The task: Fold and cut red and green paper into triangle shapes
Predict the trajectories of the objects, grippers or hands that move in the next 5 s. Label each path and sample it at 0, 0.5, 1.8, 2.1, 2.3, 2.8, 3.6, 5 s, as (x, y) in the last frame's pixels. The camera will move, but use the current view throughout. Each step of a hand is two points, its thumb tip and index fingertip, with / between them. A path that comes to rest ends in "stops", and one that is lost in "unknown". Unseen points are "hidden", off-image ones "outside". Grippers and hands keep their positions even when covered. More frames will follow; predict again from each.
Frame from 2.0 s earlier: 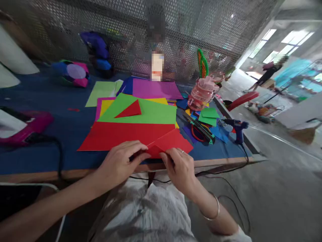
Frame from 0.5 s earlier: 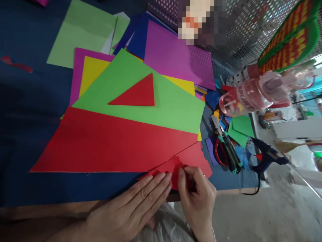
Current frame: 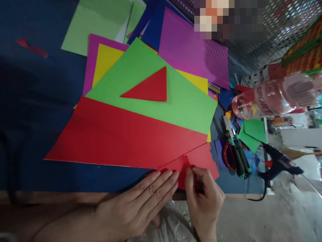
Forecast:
folded red paper with a notched edge: (190, 165) (192, 164) (192, 164) (198, 165) (194, 162) (199, 165) (188, 159) (191, 166)
left hand: (164, 213)/(175, 185) (163, 214)/(172, 184) (171, 215)/(184, 184) unknown
right hand: (189, 170)/(189, 177) (192, 169)/(189, 178) (190, 173)/(205, 160) (186, 174)/(210, 159) (191, 175)/(210, 158) (212, 186)/(217, 165) (162, 209)/(164, 173) (172, 197)/(169, 180)

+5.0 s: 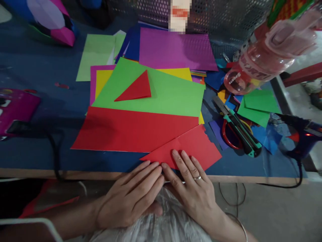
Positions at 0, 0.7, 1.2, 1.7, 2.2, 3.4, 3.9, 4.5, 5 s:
folded red paper with a notched edge: (185, 150) (184, 148) (184, 150) (184, 151) (183, 152) (165, 145) (158, 151) (167, 139) (150, 142)
left hand: (161, 206)/(162, 180) (156, 191)/(155, 171) (154, 183)/(152, 173) (151, 181)/(151, 169) (136, 168)/(140, 158) (145, 152)/(129, 154) (135, 150)/(131, 140) (125, 131)/(125, 100) (150, 165)/(161, 149)
right hand: (170, 180)/(162, 163) (173, 179)/(165, 165) (184, 179)/(178, 168) (195, 180)/(189, 171) (193, 177)/(190, 174) (168, 168)/(174, 162) (193, 145)/(189, 139) (207, 192)/(188, 203) (194, 174)/(189, 160)

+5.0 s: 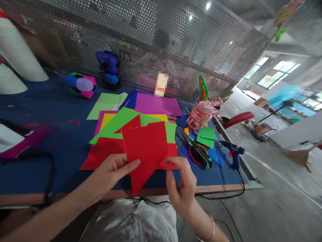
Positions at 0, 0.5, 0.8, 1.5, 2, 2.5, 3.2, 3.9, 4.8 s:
folded red paper with a notched edge: (144, 151) (143, 162) (146, 158) (157, 151) stops
left hand: (146, 159)/(150, 159) (150, 171)/(148, 170) (151, 166)/(151, 166) (143, 194)/(153, 182) (139, 195)/(150, 181) (138, 197)/(151, 182) (142, 201)/(151, 182) (144, 197)/(152, 179) (144, 196)/(151, 179)
right hand: (168, 170)/(165, 158) (158, 168)/(160, 180) (155, 166)/(157, 176) (163, 157)/(171, 149) (152, 171)/(162, 167) (166, 159)/(172, 158) (175, 150)/(174, 149) (151, 153)/(160, 155) (154, 157)/(158, 155)

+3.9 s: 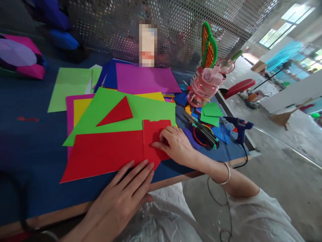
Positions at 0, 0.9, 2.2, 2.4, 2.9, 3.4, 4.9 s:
folded red paper with a notched edge: (155, 140) (155, 140) (157, 143) (157, 143) (159, 149) (163, 152) (154, 157)
left hand: (151, 194)/(156, 173) (151, 196)/(156, 173) (146, 196)/(149, 179) (154, 192)/(153, 162) (137, 191)/(150, 176) (147, 190)/(159, 164) (146, 177)/(145, 160)
right hand: (150, 143)/(161, 143) (154, 147)/(158, 144) (165, 152)/(158, 147) (160, 160)/(157, 147) (160, 177)/(158, 157) (164, 178)/(161, 163) (164, 180)/(159, 170)

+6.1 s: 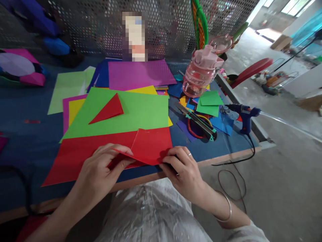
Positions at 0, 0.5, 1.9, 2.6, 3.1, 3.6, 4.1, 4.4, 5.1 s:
folded red paper with a notched edge: (149, 148) (149, 145) (147, 145) (145, 153) (145, 152) (150, 144) (152, 145) (150, 141) (149, 144)
left hand: (131, 153)/(130, 155) (135, 149)/(123, 141) (141, 148)/(131, 132) (128, 173)/(142, 163) (124, 171)/(141, 160) (139, 151)/(140, 152) (144, 144)/(141, 145) (144, 144)/(135, 129) (137, 173)/(150, 156)
right hand: (162, 162)/(161, 162) (160, 156)/(162, 160) (156, 155)/(162, 158) (163, 158)/(162, 161) (164, 157)/(167, 163) (158, 154)/(165, 159) (162, 151)/(160, 148) (158, 158)/(149, 155) (163, 164)/(151, 160)

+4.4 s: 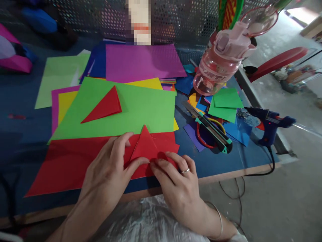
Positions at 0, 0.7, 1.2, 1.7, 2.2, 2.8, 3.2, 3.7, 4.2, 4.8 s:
folded red paper with a notched edge: (152, 149) (150, 152) (149, 154) (150, 159) (139, 142) (131, 108) (135, 114) (135, 116) (132, 124) (110, 111)
left hand: (144, 153)/(135, 134) (135, 186)/(151, 171) (127, 181)/(135, 169) (129, 178)/(132, 169) (132, 150)/(130, 127) (131, 113)/(135, 107) (132, 118)/(137, 112) (133, 120)/(133, 124) (136, 141)/(125, 139) (103, 127)/(112, 136)
right hand: (160, 171)/(150, 165) (165, 178)/(152, 171) (174, 183)/(157, 180) (164, 168)/(166, 150) (145, 149)/(151, 146) (128, 111)/(138, 118) (131, 115)/(139, 122) (126, 117)/(143, 124) (126, 122)/(148, 129) (100, 133)/(135, 137)

